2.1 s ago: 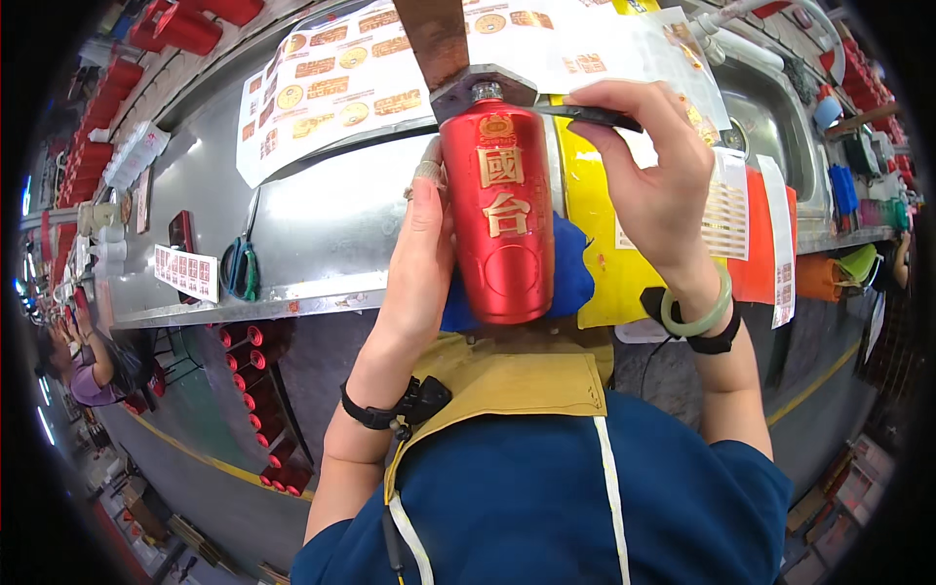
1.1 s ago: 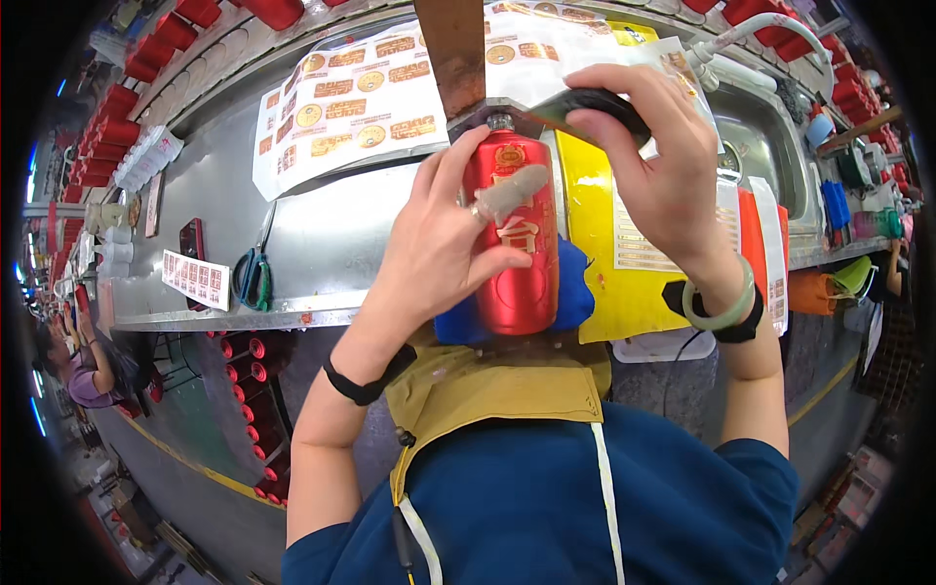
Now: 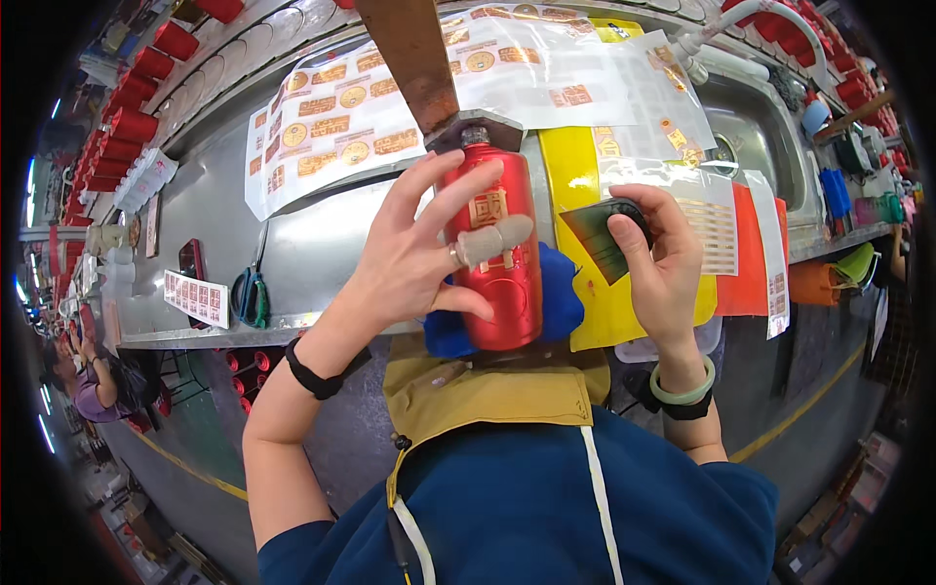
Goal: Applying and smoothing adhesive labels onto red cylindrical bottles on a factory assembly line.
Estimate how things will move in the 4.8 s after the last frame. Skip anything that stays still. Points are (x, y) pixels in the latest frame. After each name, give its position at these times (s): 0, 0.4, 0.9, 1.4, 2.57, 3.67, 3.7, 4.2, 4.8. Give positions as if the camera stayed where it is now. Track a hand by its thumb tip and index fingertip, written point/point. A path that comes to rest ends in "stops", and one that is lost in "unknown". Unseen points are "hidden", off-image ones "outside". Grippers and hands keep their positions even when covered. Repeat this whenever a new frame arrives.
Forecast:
black scraper card: (605, 235) (601, 249) (569, 181) (432, 139) hidden (583, 350) (577, 350) (584, 334) (585, 333)
left hand: (498, 330)/(514, 230) (496, 336)/(519, 240) (495, 374)/(497, 277) (320, 336)/(335, 225) (369, 316)/(398, 224) (511, 324)/(451, 248) (506, 331)/(452, 253) (495, 336)/(452, 264) (495, 344)/(489, 325)
right hand: (613, 217)/(615, 196) (609, 231)/(609, 204) (577, 195)/(573, 157) (457, 159)/(445, 143) (639, 185)/(660, 169) (531, 352)/(540, 348) (529, 349)/(539, 345) (530, 330)/(546, 329) (530, 331)/(546, 329)

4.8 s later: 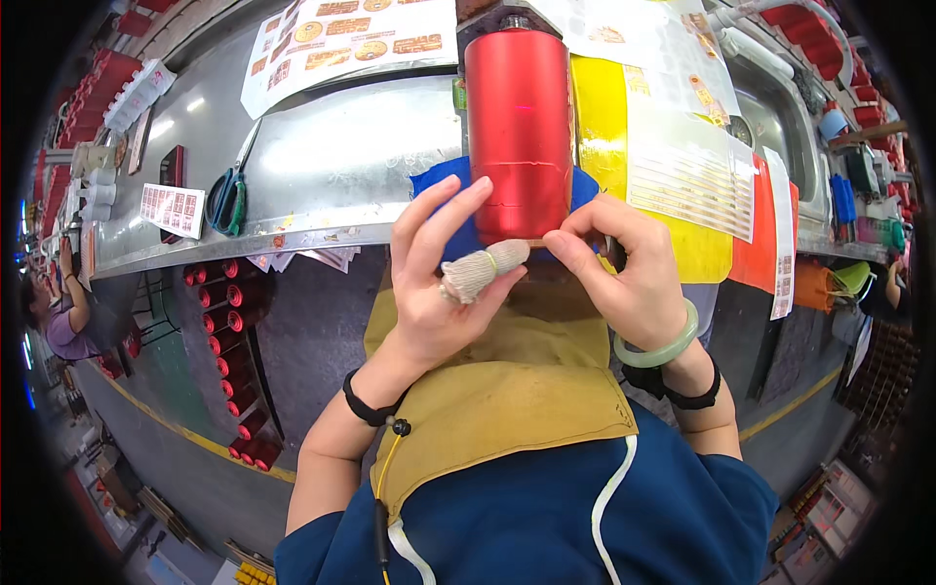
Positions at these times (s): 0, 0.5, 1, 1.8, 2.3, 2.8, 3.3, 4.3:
left hand: (505, 259)/(504, 228) (504, 241)/(519, 231) (506, 239)/(510, 230) (502, 243)/(516, 235) (497, 237)/(501, 232) (497, 236)/(501, 217) (513, 243)/(534, 234) (506, 240)/(517, 220)
right hand: (552, 242)/(569, 243) (566, 244)/(578, 245) stops

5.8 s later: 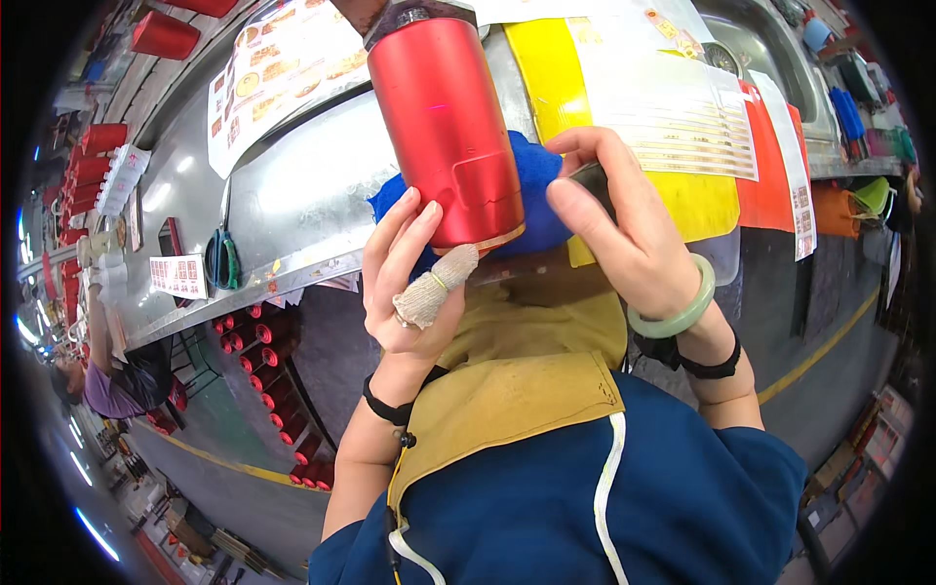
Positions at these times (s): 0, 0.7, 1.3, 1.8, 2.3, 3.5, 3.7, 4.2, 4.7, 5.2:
black scraper card: (591, 190) (577, 240) (565, 238) (576, 238) (567, 235) (571, 233) (579, 230) (627, 209) (623, 211) (637, 205)
left hand: (469, 240)/(438, 211) (457, 241)/(428, 222) (460, 245)/(445, 229) (458, 247)/(445, 237) (462, 246)/(454, 236) (468, 248)/(471, 233) (476, 256)/(490, 237) (482, 249)/(499, 232) (484, 235)/(510, 230) (487, 243)/(497, 232)
right hand: (552, 197)/(558, 183) (539, 234)/(544, 220) (520, 239)/(540, 218) (527, 240)/(548, 221) (523, 231)/(539, 217) (533, 232)/(540, 219) (544, 221)/(549, 211) (622, 168)/(619, 165) (622, 166)/(620, 163) (633, 158)/(629, 155)

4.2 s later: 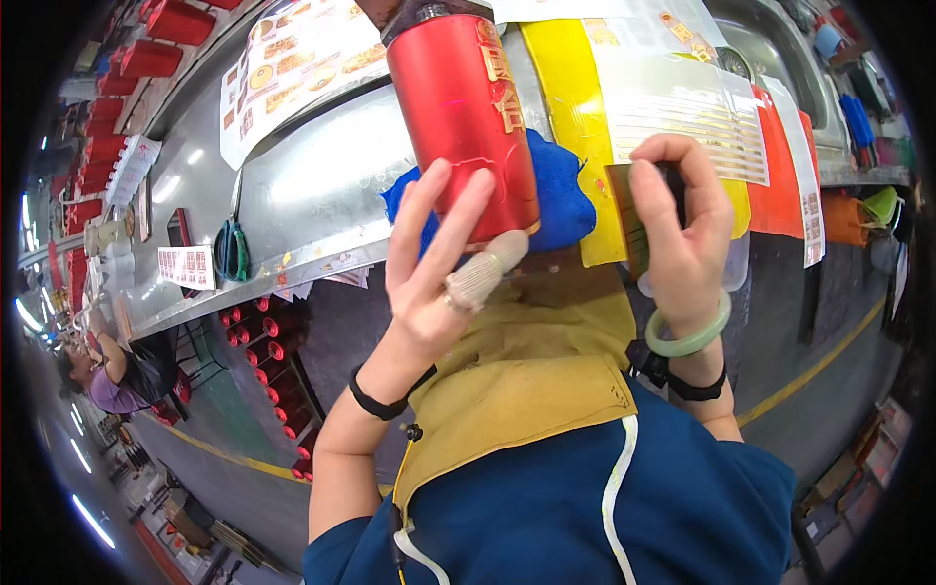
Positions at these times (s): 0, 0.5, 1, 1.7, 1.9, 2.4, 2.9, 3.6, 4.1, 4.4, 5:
red bottle with gold characters: (464, 126) (464, 125) (459, 127) (460, 122) (467, 123) (459, 121) (464, 131) (468, 133) (470, 131) (478, 136) (483, 133)
black scraper card: (641, 209) (638, 210) (651, 205) (657, 202) (669, 194) (653, 173) hidden hidden hidden hidden hidden
thin gold strip decal: (529, 231) (525, 232) (520, 233) (527, 226) (537, 225) (516, 237) (493, 249) (497, 249) stops
left hand: (495, 246)/(513, 229) (498, 232)/(524, 227) (501, 240)/(511, 228) (495, 238)/(522, 224) (496, 237)/(517, 225) (492, 241)/(520, 211) (511, 229)/(406, 131) (496, 230)/(408, 128) (504, 231)/(413, 131) (499, 234)/(416, 137) (509, 237)/(427, 139)
right hand: (637, 167)/(634, 165) (637, 166)/(635, 162) (648, 158)/(644, 155) (654, 156)/(650, 154) (664, 146)/(659, 146) (612, 173)/(636, 149) (679, 36)/(700, 14) (722, 53)/(729, 53) (654, 7)/outside outside (432, 20)/(435, 6)

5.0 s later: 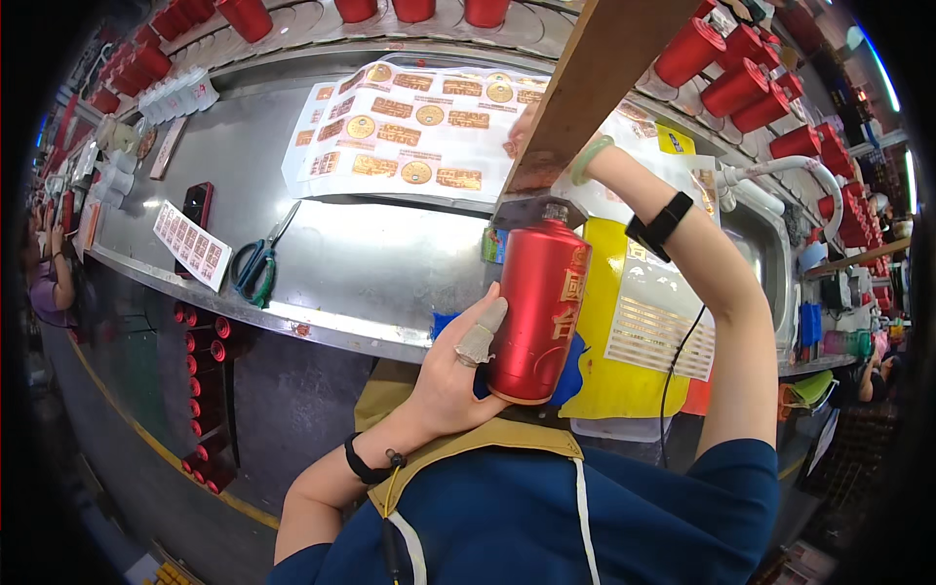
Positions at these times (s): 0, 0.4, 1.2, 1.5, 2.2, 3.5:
black scraper card: hidden hidden (690, 166) hidden hidden (683, 438)
gold round medallion label: hidden hidden (650, 128) (763, 223) (726, 243) (564, 398)
left hand: (522, 385)/(505, 302) (520, 385)/(505, 302) (513, 380)/(500, 294) (508, 377)/(492, 288) (508, 379)/(492, 290) (486, 374)/(505, 298)
right hand: (516, 154)/(522, 140) (518, 147)/(516, 133) (669, 129)/(666, 113) (783, 214)/(781, 202) (739, 242)/(746, 242) (631, 427)/(646, 388)

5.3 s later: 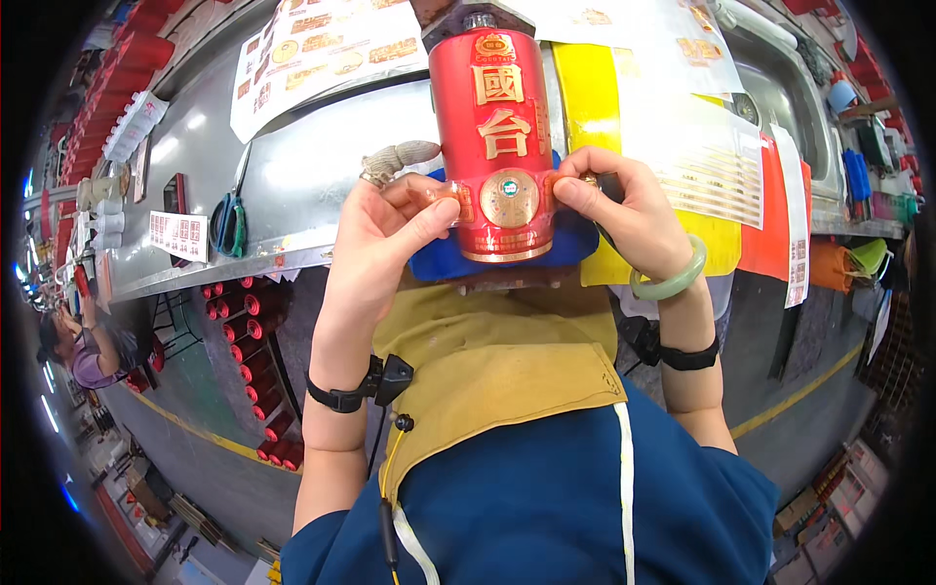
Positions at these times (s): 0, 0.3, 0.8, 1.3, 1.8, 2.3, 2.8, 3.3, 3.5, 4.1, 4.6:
right hand: (555, 187)/(557, 192) (553, 189)/(558, 196) (554, 188)/(556, 194) (553, 188)/(551, 193) (553, 187)/(558, 194) (553, 187)/(557, 194) (554, 186)/(558, 194) (555, 186)/(558, 195) (555, 185)/(556, 193) (564, 180)/(566, 172) (584, 141)/(534, 121)

